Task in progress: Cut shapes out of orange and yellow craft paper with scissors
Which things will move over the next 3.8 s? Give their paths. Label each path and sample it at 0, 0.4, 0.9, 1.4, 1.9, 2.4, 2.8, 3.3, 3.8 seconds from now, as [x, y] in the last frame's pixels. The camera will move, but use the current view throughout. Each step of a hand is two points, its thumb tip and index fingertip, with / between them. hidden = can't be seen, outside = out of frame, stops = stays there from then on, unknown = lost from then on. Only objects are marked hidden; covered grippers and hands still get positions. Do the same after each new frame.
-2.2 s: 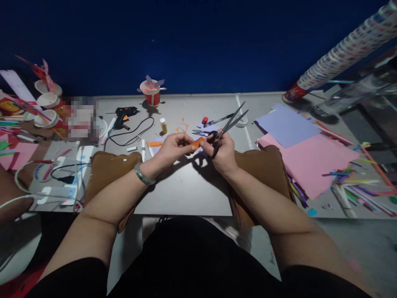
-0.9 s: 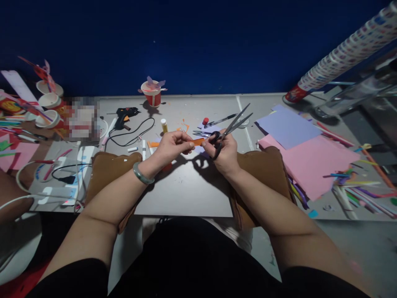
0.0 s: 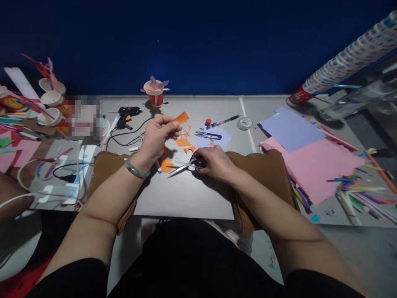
small orange paper strip: [181, 119] [196, 135] [200, 143] [197, 150] [199, 147] stops
left hand: [179, 123]/[173, 122] [195, 138]/[187, 137] [196, 144]/[191, 144] [199, 151]/[193, 150] [201, 141]/[194, 144] [197, 146]/[195, 143] [199, 145]/[195, 141] [198, 145]/[195, 142] [194, 146]/[195, 143]
right hand: [200, 167]/[195, 159] [206, 171]/[200, 158] [206, 140]/[205, 141] [199, 150]/[203, 150] [201, 145]/[205, 147] [200, 149]/[203, 145] [204, 146]/[205, 143] [206, 145]/[207, 146] [204, 146]/[205, 148]

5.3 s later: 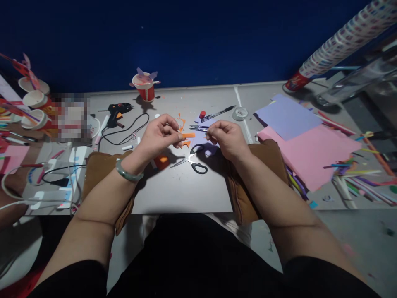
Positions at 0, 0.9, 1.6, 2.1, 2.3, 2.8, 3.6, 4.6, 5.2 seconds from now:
black-handled scissors: [191, 159] [191, 159] [191, 159] [191, 159] [191, 159] [189, 161] [190, 157] [205, 129] [189, 147]
small orange paper strip: [188, 136] [191, 148] [196, 135] [190, 138] [190, 138] [184, 133] [166, 115] stops
left hand: [190, 137]/[176, 129] [191, 146]/[188, 149] [181, 137]/[179, 138] [193, 138]/[185, 140] [192, 136]/[185, 137] [187, 130]/[180, 132] [168, 114]/[161, 117] [165, 112]/[160, 116] [164, 111]/[162, 117]
right hand: [205, 130]/[209, 134] [190, 146]/[195, 149] [199, 133]/[205, 138] [193, 138]/[198, 143] [190, 142]/[195, 146] [190, 150]/[194, 149] [200, 158]/[199, 155] [214, 142]/[202, 150] [208, 165]/[194, 166]

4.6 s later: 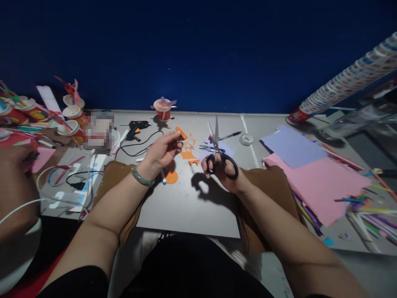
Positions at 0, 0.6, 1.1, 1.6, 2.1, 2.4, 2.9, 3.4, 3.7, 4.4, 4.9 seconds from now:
black-handled scissors: [217, 151] [202, 166] [202, 165] [203, 164] [204, 162] [205, 161] [204, 158] [205, 158] [205, 158] [205, 157] [222, 146]
small orange paper strip: [181, 132] [182, 134] [183, 134] [185, 136] [189, 138] [191, 141] [191, 141] [191, 140] [190, 140] [195, 146] [202, 154]
left hand: [182, 133]/[178, 136] [181, 132]/[179, 136] [182, 132]/[180, 136] [185, 134]/[180, 139] [189, 136]/[186, 142] [192, 138]/[189, 145] [192, 139]/[188, 144] [191, 138]/[186, 143] [190, 137]/[186, 142] [196, 143]/[192, 149] [204, 151]/[198, 157]
right hand: [226, 164]/[213, 169] [221, 184]/[204, 183] [219, 181]/[204, 183] [218, 180]/[204, 182] [220, 174]/[205, 180] [223, 171]/[206, 180] [222, 168]/[210, 180] [222, 164]/[212, 179] [218, 164]/[211, 179] [217, 161]/[213, 177] [205, 161]/[207, 158]

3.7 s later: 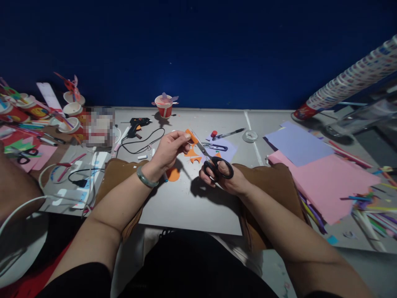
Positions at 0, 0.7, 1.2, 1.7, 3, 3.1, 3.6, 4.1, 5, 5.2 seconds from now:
black-handled scissors: [207, 156] [208, 155] [225, 143] [228, 145] [219, 148] [221, 148] [223, 147] [233, 145] [221, 149] [221, 149]
small orange paper strip: [192, 137] [197, 143] [205, 151] [206, 154] [207, 173] [212, 170] [213, 170] [218, 171] [212, 175] [212, 175]
left hand: [192, 134]/[188, 139] [198, 140]/[194, 147] [206, 149]/[201, 154] [208, 154]/[202, 157] [214, 169]/[207, 169] [217, 172]/[210, 173] [215, 177]/[208, 176] [204, 228]/[206, 224] [216, 167]/[211, 171] [217, 170]/[211, 173]
right hand: [221, 162]/[213, 177] [220, 159]/[216, 175] [208, 158]/[209, 156] [209, 157]/[212, 161] [208, 166]/[215, 165] [210, 168]/[217, 166] [214, 168]/[221, 165] [222, 162]/[227, 164] [212, 170]/[219, 166] [212, 170]/[220, 166]

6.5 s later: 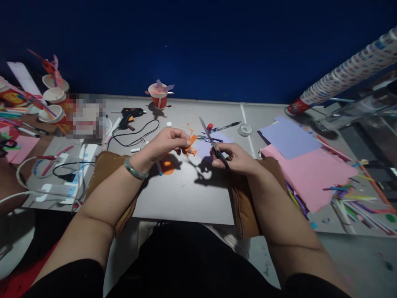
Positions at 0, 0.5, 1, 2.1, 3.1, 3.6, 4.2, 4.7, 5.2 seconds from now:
black-handled scissors: [213, 144] [207, 154] [208, 155] [205, 147] [206, 152] [207, 153] [224, 139] [202, 148] [201, 149]
small orange paper strip: [192, 141] [190, 142] [191, 143] [192, 135] [192, 143] [191, 144] [176, 121] [192, 135] [197, 139]
left hand: [191, 145]/[187, 145] [189, 146]/[184, 148] [190, 148]/[186, 150] [193, 138]/[189, 140] [193, 147]/[189, 147] [192, 147]/[189, 148] [180, 121]/[175, 122] [195, 135]/[189, 136] [199, 140]/[194, 142]
right hand: [208, 166]/[219, 160] [206, 170]/[221, 163] [207, 170]/[224, 163] [198, 164]/[209, 162] [207, 168]/[219, 167] [206, 167]/[218, 167] [229, 152]/[221, 157] [192, 165]/[200, 163] [191, 165]/[202, 166]

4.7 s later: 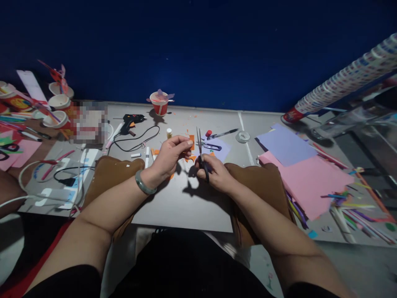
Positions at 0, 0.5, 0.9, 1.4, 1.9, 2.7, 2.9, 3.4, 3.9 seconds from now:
black-handled scissors: [201, 155] [200, 155] [200, 154] [199, 153] [199, 153] [199, 153] [208, 147] [220, 156] [214, 155]
small orange paper strip: [192, 142] [196, 146] [196, 146] [195, 146] [195, 146] [193, 145] [195, 147] [207, 178] [203, 177]
left hand: [194, 141]/[189, 143] [198, 147]/[193, 149] [198, 146]/[193, 149] [198, 146]/[192, 148] [197, 145]/[192, 148] [196, 145]/[190, 148] [198, 146]/[193, 149] [211, 181]/[205, 179] [210, 175]/[205, 177]
right hand: [191, 171]/[199, 169] [190, 171]/[200, 172] [193, 171]/[201, 173] [193, 170]/[201, 173] [195, 168]/[202, 173] [195, 166]/[206, 172] [200, 161]/[208, 168] [211, 178]/[207, 174] [206, 175]/[210, 171]

